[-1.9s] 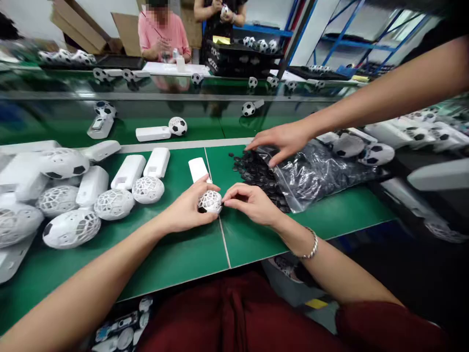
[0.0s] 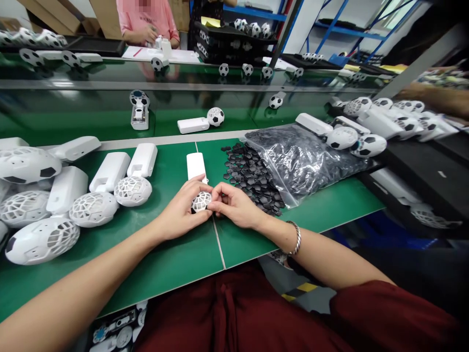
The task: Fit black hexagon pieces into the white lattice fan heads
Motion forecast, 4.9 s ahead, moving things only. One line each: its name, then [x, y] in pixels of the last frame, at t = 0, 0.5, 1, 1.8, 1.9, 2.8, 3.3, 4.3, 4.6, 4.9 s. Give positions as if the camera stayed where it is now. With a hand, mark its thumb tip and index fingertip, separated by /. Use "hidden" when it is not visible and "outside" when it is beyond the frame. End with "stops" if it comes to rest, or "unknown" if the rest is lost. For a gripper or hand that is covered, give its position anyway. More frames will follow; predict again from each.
white soccer-ball handheld fan: [200, 191] [200, 191] [194, 186] [192, 185] [192, 185] [161, 114] [208, 116] stops
white soccer-ball handheld fan: [138, 178] [138, 178] [138, 178] [138, 178] [138, 178] [138, 178] [172, 190] [198, 185] [199, 187] [196, 188]
black hexagon piece: [207, 206] [201, 211] [188, 205] hidden hidden hidden hidden hidden hidden hidden
black hexagon piece: hidden hidden [225, 176] [194, 197] [194, 198] hidden hidden hidden hidden hidden
left hand: [212, 211]/[215, 196] [201, 215]/[207, 192] [192, 210]/[201, 187] [195, 202]/[196, 184] [195, 200]/[197, 184] [173, 131]/[163, 115] [173, 211]/[179, 186] [210, 192]/[208, 170] [209, 193]/[206, 169] [194, 193]/[208, 172]
right hand: [209, 207]/[216, 204] [224, 179]/[223, 178] [223, 178]/[224, 176] [197, 199]/[196, 199] [196, 198]/[198, 198] [232, 182]/[230, 181] [230, 184]/[228, 186] [211, 189]/[212, 172] [225, 170]/[226, 164] [236, 165]/[234, 168]

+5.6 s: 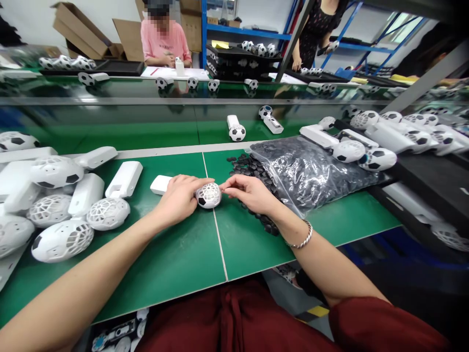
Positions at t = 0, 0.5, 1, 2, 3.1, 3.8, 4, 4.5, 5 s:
black hexagon piece: [221, 189] [217, 201] [215, 200] hidden hidden hidden hidden hidden hidden
black hexagon piece: hidden hidden hidden [216, 191] [205, 210] [189, 205] [189, 205] hidden hidden
black hexagon piece: hidden hidden hidden hidden hidden hidden [228, 189] [202, 203] [202, 202]
left hand: [193, 198]/[213, 182] [217, 204]/[212, 183] [216, 204]/[212, 183] [203, 215]/[207, 195] [205, 218]/[209, 197] [192, 211]/[204, 188] [197, 209]/[203, 188] [196, 210]/[204, 189] [204, 205]/[205, 191]
right hand: [225, 191]/[222, 191] [216, 202]/[222, 200] [215, 203]/[222, 198] [219, 191]/[215, 189] [226, 173]/[227, 172] [228, 190]/[223, 190] [229, 189]/[227, 190] [206, 202]/[202, 204] [201, 201]/[203, 196]

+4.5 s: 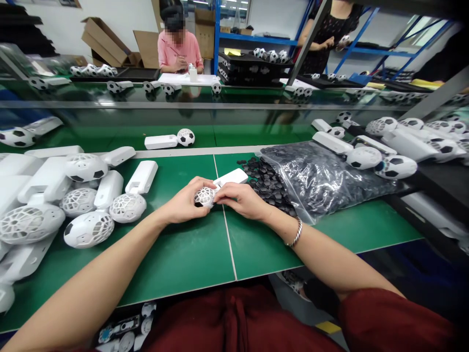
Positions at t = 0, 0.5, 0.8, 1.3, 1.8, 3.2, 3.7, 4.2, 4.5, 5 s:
white soccer-ball handheld fan: [215, 191] [214, 192] [215, 183] [237, 125] [291, 130] stops
white soccer-ball handheld fan: [99, 164] [99, 164] [99, 164] [99, 164] [108, 158] [208, 193] [209, 192] [206, 199] [207, 197] [202, 194]
black hexagon piece: hidden hidden hidden hidden hidden [216, 202] [215, 199] [215, 207] [211, 208] [205, 205]
black hexagon piece: hidden hidden hidden hidden hidden hidden hidden hidden [250, 182] [226, 200]
left hand: [208, 208]/[216, 189] [215, 204]/[217, 191] [218, 193]/[219, 180] [233, 141]/[228, 116] [109, 165]/[112, 160] [220, 206]/[218, 178] [219, 204]/[218, 180] [206, 204]/[219, 186] [202, 203]/[222, 187] [202, 204]/[219, 184]
right hand: [218, 202]/[214, 203] [213, 200]/[216, 196] [218, 190]/[222, 182] [243, 179]/[245, 171] [258, 180]/[255, 182] [217, 204]/[221, 202] [218, 200]/[217, 186] [252, 183]/[250, 182] [252, 184]/[251, 180] [229, 200]/[224, 203]

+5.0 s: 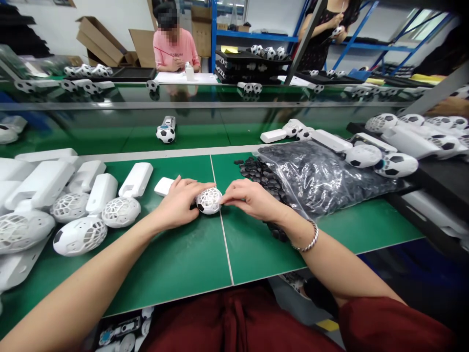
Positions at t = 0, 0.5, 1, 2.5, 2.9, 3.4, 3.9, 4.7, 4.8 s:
white soccer-ball handheld fan: [198, 197] [199, 196] [199, 194] [206, 197] [203, 197] [210, 197] [210, 193] [206, 197] [206, 197]
black hexagon piece: hidden hidden hidden hidden [215, 212] [214, 211] [204, 211] [197, 209] [197, 209]
left hand: [198, 207]/[215, 186] [218, 212]/[215, 186] [218, 211]/[215, 188] [210, 221]/[217, 191] [218, 221]/[219, 193] [215, 215]/[219, 197] [208, 218]/[211, 190] [198, 216]/[210, 191] [198, 216]/[211, 191]
right hand: [225, 202]/[220, 205] [215, 208]/[214, 193] [215, 207]/[218, 203] [235, 182]/[231, 183] [220, 211]/[215, 214] [233, 186]/[235, 186] [245, 191]/[244, 189] [225, 196]/[218, 197] [226, 196]/[222, 198]

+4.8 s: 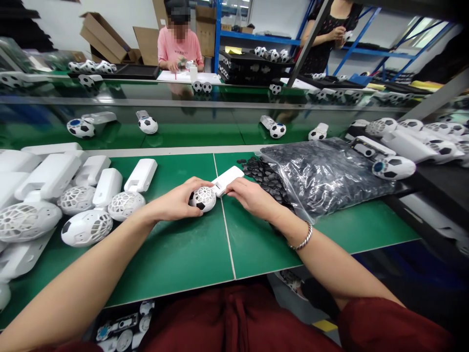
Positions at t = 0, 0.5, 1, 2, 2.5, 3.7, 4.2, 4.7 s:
white soccer-ball handheld fan: [213, 192] [214, 187] [219, 164] [287, 117] stops
white soccer-ball handheld fan: hidden hidden hidden [180, 113] [214, 191] [214, 189] stops
black hexagon piece: [226, 193] [215, 200] hidden hidden hidden hidden hidden hidden
left hand: [202, 212]/[214, 189] [216, 207]/[214, 188] [217, 184]/[219, 167] [178, 86]/[180, 90] [237, 165]/[229, 172] [213, 199]/[223, 170] [227, 195]/[224, 175] [226, 195]/[224, 175]
right hand: [229, 194]/[226, 195] [217, 201]/[217, 202] [229, 189]/[229, 181] [259, 183]/[255, 184] [252, 183]/[246, 183] [233, 192]/[228, 193] [227, 192]/[227, 183] [228, 192]/[231, 187]

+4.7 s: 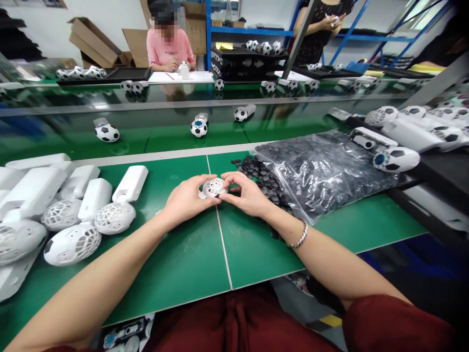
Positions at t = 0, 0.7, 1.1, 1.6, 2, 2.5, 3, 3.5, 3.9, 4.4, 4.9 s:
black hexagon piece: [218, 196] [209, 202] [202, 203] [200, 204] hidden hidden hidden hidden hidden hidden hidden
black hexagon piece: hidden [233, 200] [229, 195] [214, 209] [214, 203] [215, 205] [213, 203] hidden hidden hidden hidden
left hand: [219, 199]/[217, 178] [199, 198]/[217, 181] [193, 197]/[216, 183] [216, 216]/[215, 183] [217, 208]/[215, 184] [217, 210]/[215, 185] [216, 207]/[213, 185] [207, 217]/[217, 190] [206, 213]/[213, 196] [211, 208]/[214, 195] [207, 214]/[214, 199]
right hand: [221, 197]/[223, 191] [236, 199]/[235, 191] [235, 199]/[232, 201] [218, 208]/[215, 210] [214, 205]/[219, 194] [216, 206]/[220, 203] [212, 200]/[218, 192] [234, 161]/[230, 163] [216, 206]/[217, 204] [209, 205]/[218, 198] unknown

